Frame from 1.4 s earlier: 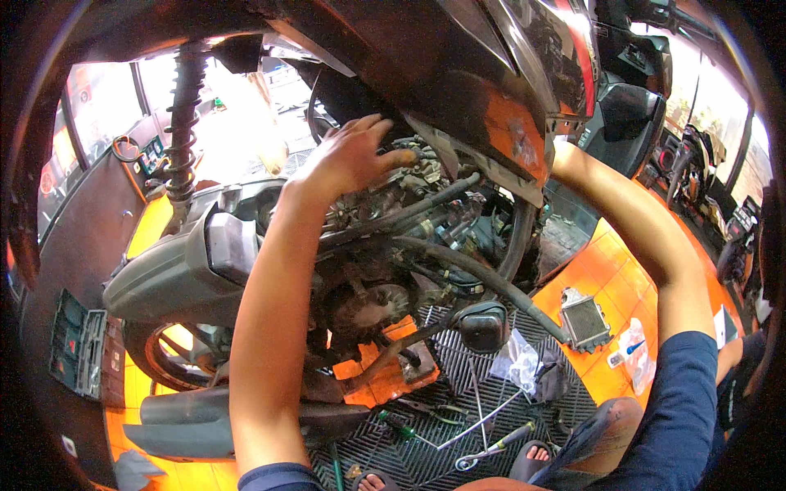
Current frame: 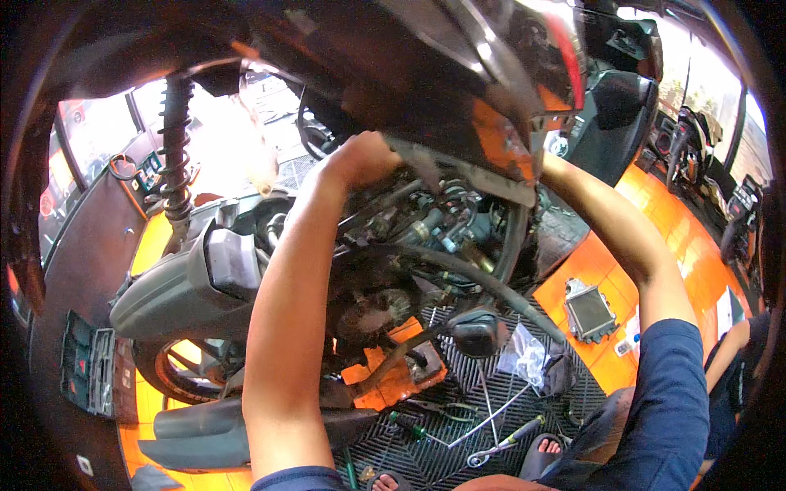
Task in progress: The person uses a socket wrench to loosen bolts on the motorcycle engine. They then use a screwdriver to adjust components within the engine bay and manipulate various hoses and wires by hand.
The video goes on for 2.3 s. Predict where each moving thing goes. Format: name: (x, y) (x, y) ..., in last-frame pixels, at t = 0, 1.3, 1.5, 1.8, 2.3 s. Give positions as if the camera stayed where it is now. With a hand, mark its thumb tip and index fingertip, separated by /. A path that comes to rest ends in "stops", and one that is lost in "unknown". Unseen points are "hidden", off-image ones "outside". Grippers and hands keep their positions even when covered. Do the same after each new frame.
black rubber hose: (383, 203) (424, 209) (373, 201) (340, 209) (351, 218)
left hand: (399, 164)/(390, 161) (385, 230)/(379, 199) (335, 225)/(318, 193) (296, 223)/(279, 193) (339, 228)/(308, 204)
right hand: (481, 158)/(474, 144) (533, 241)/(531, 225) (526, 246)/(525, 224) (524, 244)/(523, 223) (533, 252)/(531, 231)

